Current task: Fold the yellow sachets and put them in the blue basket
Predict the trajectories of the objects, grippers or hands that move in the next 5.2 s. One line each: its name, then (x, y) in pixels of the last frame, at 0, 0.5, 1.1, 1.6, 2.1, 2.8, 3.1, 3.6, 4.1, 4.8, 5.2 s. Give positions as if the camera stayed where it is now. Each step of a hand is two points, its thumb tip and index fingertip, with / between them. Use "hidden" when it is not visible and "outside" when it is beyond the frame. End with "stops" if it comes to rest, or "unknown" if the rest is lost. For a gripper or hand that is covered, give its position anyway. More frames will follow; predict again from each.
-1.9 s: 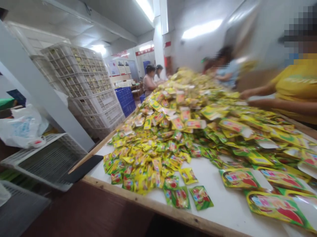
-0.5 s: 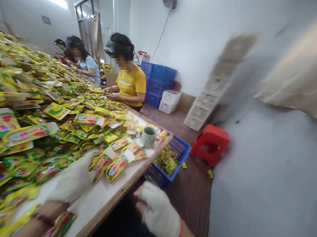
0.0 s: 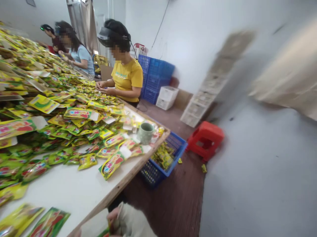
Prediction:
yellow sachet with white flap: (99, 227) outside outside outside (153, 185) hidden hidden hidden hidden hidden hidden
yellow sachet with white flap: (112, 165) (112, 165) (112, 165) (112, 165) (112, 165) (116, 213) (120, 217) (117, 229) outside outside outside
right hand: outside/(108, 221) outside outside outside (151, 194)/(145, 196) (117, 201)/(121, 185) (123, 212)/(122, 200) outside/(117, 236) outside/(116, 230) outside outside

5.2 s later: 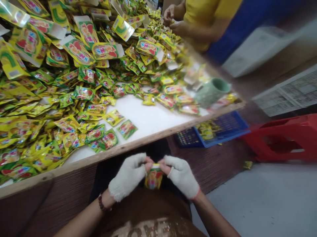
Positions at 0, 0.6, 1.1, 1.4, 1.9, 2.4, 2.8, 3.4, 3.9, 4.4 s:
yellow sachet with white flap: (154, 176) (195, 146) hidden hidden hidden hidden hidden hidden hidden hidden
yellow sachet with white flap: (183, 99) (183, 99) (181, 98) (166, 125) (154, 160) (152, 182) (151, 183) (151, 187) hidden hidden
yellow sachet with white flap: (188, 109) (188, 109) (188, 109) (188, 109) (188, 109) (188, 109) (188, 109) (188, 109) (188, 109) (164, 164)
left hand: (152, 164)/(152, 167) (157, 167)/(165, 157) (158, 165)/(161, 158) (148, 142)/(162, 145) (154, 163)/(150, 144) (156, 177)/(151, 169) (154, 173)/(147, 161) (152, 175)/(151, 174) (159, 164)/(161, 157) (151, 150)/(165, 154)
right hand: (161, 165)/(159, 166) (202, 149)/(194, 147) (180, 104)/(177, 96) (176, 133)/(161, 127) (164, 158)/(165, 149) (158, 179)/(154, 170) (158, 167)/(154, 167) (156, 180)/(150, 171) (204, 118)/(197, 111) (177, 158)/(162, 154)

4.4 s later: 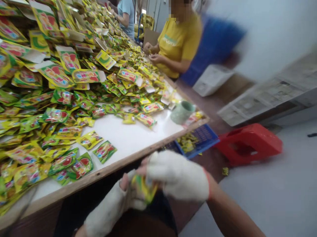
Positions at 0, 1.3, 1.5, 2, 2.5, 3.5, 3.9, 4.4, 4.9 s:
yellow sachet with white flap: (144, 187) (137, 204) (139, 200) (138, 205) (163, 174) hidden hidden hidden hidden
yellow sachet with white flap: (146, 120) (146, 120) (146, 120) (146, 120) (146, 120) (137, 218) (142, 193) (140, 203) (140, 205)
left hand: (130, 173)/(146, 176) (138, 192)/(137, 191) (139, 188)/(138, 177) (137, 188)/(138, 195) (137, 194)/(142, 178) (144, 194)/(147, 176) (141, 190)/(139, 179) (138, 191)/(141, 180) (136, 195)/(143, 195)
right hand: (155, 179)/(140, 177) (145, 192)/(145, 191) (146, 187)/(146, 178) (147, 187)/(143, 190) (173, 175)/(164, 171) (151, 207)/(138, 204) (147, 182)/(148, 180) (145, 188)/(145, 187) (147, 194)/(139, 189)

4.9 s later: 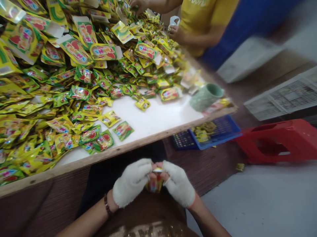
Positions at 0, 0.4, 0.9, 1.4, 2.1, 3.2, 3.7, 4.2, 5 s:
yellow sachet with white flap: (170, 95) (170, 95) (170, 95) (170, 95) (146, 171) (148, 181) (147, 183) (220, 126) hidden
left hand: (151, 171)/(157, 173) (158, 166)/(157, 169) (154, 174)/(160, 164) (154, 171)/(157, 163) (153, 165)/(160, 153) (149, 168)/(153, 170) (143, 178)/(154, 173) (147, 176)/(154, 168) (110, 148)/(111, 135)
right hand: (161, 172)/(154, 167) (159, 166)/(156, 170) (169, 167)/(162, 169) (172, 108)/(172, 97) (160, 168)/(148, 155) (158, 170)/(153, 168) (157, 185)/(149, 175) (222, 140)/(221, 130) (93, 106)/(94, 89)

